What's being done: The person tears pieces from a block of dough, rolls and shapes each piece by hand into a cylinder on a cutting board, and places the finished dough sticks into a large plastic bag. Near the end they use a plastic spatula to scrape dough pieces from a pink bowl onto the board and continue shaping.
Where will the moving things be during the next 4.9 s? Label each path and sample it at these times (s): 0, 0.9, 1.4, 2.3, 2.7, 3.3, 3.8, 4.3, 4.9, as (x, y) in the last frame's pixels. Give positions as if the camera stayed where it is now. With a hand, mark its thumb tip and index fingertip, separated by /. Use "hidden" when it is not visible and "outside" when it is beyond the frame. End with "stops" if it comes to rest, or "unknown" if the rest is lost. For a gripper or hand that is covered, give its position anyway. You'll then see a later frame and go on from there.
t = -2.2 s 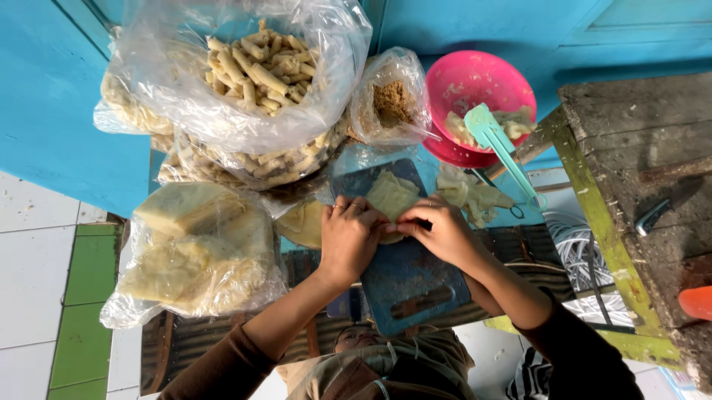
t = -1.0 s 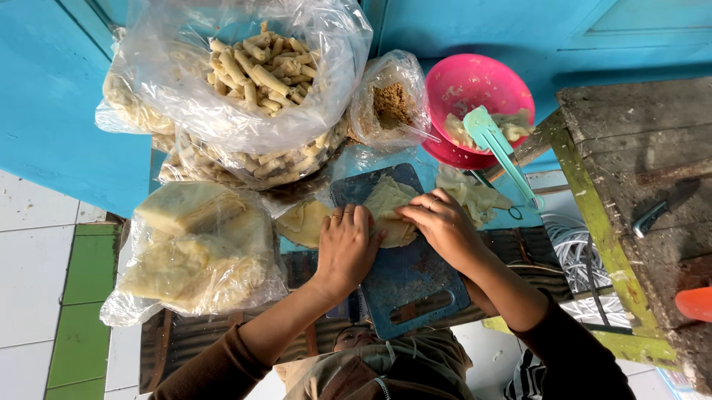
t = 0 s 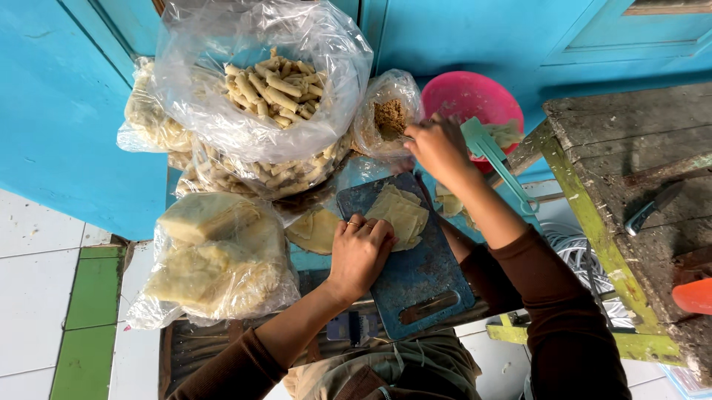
small metal spoon: (400, 136) (404, 129) (396, 130) (406, 131) (403, 133) (397, 135) (400, 135) (419, 185) (417, 231)
left hand: (393, 240)/(387, 236) (394, 241)/(388, 225) (391, 240)/(387, 225) (392, 240)/(387, 225) (392, 240)/(387, 225) (393, 242)/(387, 225) (393, 242)/(387, 226) (398, 248)/(385, 220) (392, 247)/(380, 222)
right hand: (404, 143)/(409, 134) (415, 131)/(414, 124) (401, 133)/(400, 126) (415, 137)/(414, 129) (414, 137)/(413, 129) (412, 141)/(407, 133) (410, 136)/(409, 130) (438, 191)/(433, 180) (438, 235)/(435, 226)

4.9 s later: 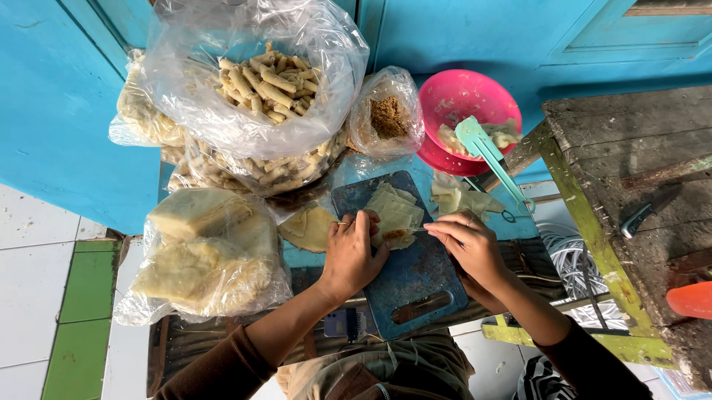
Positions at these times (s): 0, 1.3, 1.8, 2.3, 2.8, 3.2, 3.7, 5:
small metal spoon: (412, 230) (403, 135) stops
left hand: (386, 246)/(375, 221) (385, 255)/(386, 235) (389, 248)/(389, 239) (389, 248)/(389, 240) (389, 244)/(387, 238) (385, 236)/(383, 226) (393, 247)/(387, 236) (388, 232)/(384, 225)
right hand: (433, 235)/(430, 225) (407, 224)/(413, 216) (413, 225)/(406, 214) (409, 224)/(409, 207) (406, 232)/(400, 217) (398, 233)/(400, 223) (401, 228)/(404, 219) (398, 236)/(400, 225)

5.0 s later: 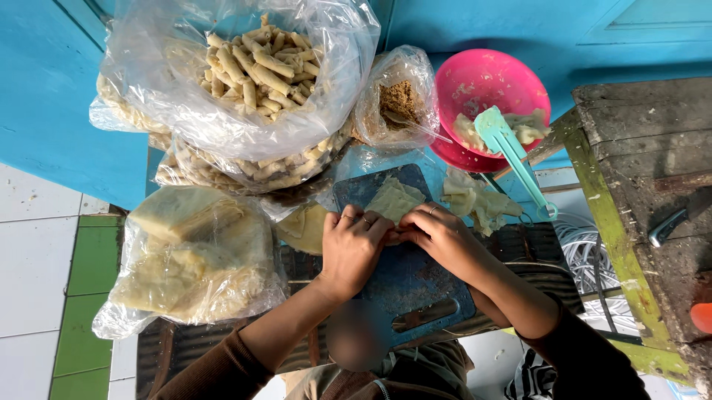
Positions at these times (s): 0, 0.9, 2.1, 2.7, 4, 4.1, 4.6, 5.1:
small metal spoon: (415, 127) (415, 127) hidden (413, 123) (427, 217) (428, 219) (428, 227) (427, 172)
left hand: (393, 233)/(389, 225) (393, 230)/(384, 224) (384, 233)/(378, 228) (386, 238)/(375, 228) (392, 238)/(377, 217) stops
right hand: (404, 236)/(406, 225) (404, 227)/(406, 221) (396, 49)/(394, 36) (425, 135)/(426, 129) (458, 224)/(451, 216) (455, 225)/(448, 218) (461, 233)/(456, 226) (464, 177)/(457, 169)

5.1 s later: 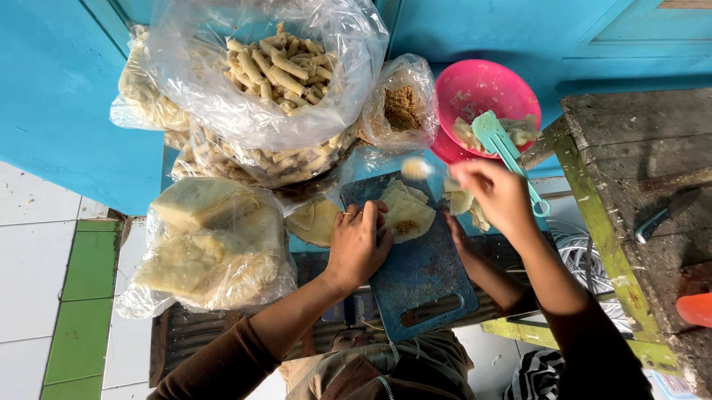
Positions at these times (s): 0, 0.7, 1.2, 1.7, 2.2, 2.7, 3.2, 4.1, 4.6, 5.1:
small metal spoon: (428, 171) (419, 126) stops
pale filled dough wrapper: (405, 214) (404, 214) (402, 216) (396, 217) (399, 219) (400, 219) (398, 218) (399, 218) (394, 218) (395, 204)
left hand: (388, 234)/(383, 212) (391, 250)/(388, 225) (390, 238)/(394, 231) (390, 228)/(388, 215) (398, 231)/(392, 220) (397, 223)/(390, 217) (394, 219)/(389, 216) (401, 225)/(390, 221) (393, 217)/(378, 207) (381, 222)/(367, 216)
right hand: (463, 176)/(456, 169) (425, 221)/(436, 212) (412, 234)/(409, 219) (402, 225)/(406, 214) (409, 227)/(410, 216) (408, 220)/(408, 214) (403, 228)/(411, 215) (407, 224)/(409, 214) (406, 218)/(404, 211) (412, 209)/(401, 192)

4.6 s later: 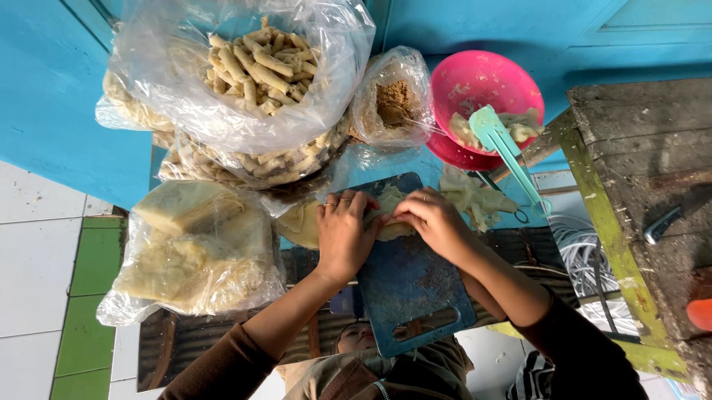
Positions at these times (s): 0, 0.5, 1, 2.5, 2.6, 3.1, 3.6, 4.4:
small metal spoon: (414, 123) (414, 123) (414, 123) (412, 121) (410, 113) (413, 209) (412, 221) (417, 129)
pale filled dough wrapper: (388, 218) (389, 204) (439, 76) hidden hidden hidden hidden hidden
left hand: (387, 217)/(371, 207) (374, 223)/(360, 216) (373, 221)/(368, 216) (378, 223)/(371, 201) (379, 224)/(371, 200) (385, 230)/(371, 199) (385, 231)/(371, 200) (379, 230)/(371, 199)
right hand: (401, 218)/(398, 211) (407, 209)/(395, 191) (451, 97)/(469, 89) (412, 119)/(413, 110) (418, 120)/(418, 111) (437, 221)/(432, 211) (439, 231)/(433, 222) (434, 140)/(434, 127)

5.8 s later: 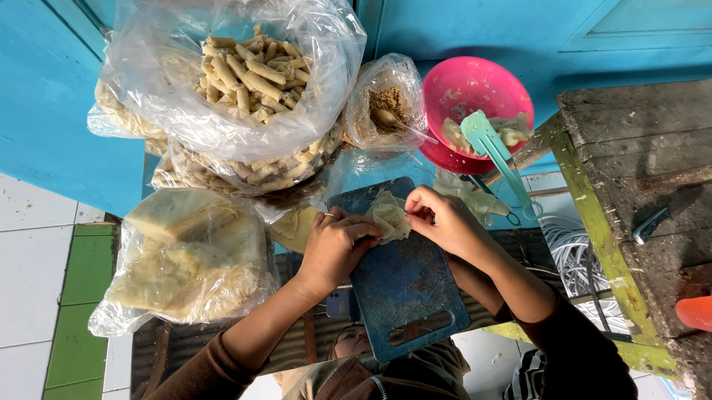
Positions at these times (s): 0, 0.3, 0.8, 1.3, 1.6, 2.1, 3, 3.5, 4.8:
pale filled dough wrapper: (390, 219) (386, 219) (379, 217) (385, 223) (385, 229) (388, 233) (386, 212) (439, 91) hidden
left hand: (373, 244)/(377, 236) (376, 241)/(378, 234) (380, 225)/(373, 218) (382, 235)/(375, 224) (380, 228)/(374, 225) (378, 236)/(377, 232) (372, 226)/(359, 215) (379, 226)/(369, 222) (384, 228)/(371, 208)
right hand: (407, 219)/(411, 209) (397, 220)/(395, 211) (386, 222)/(388, 212) (398, 229)/(397, 219) (395, 228)/(399, 222) (399, 234)/(397, 227) (418, 221)/(393, 193) (443, 106)/(463, 100) (423, 128)/(420, 122)

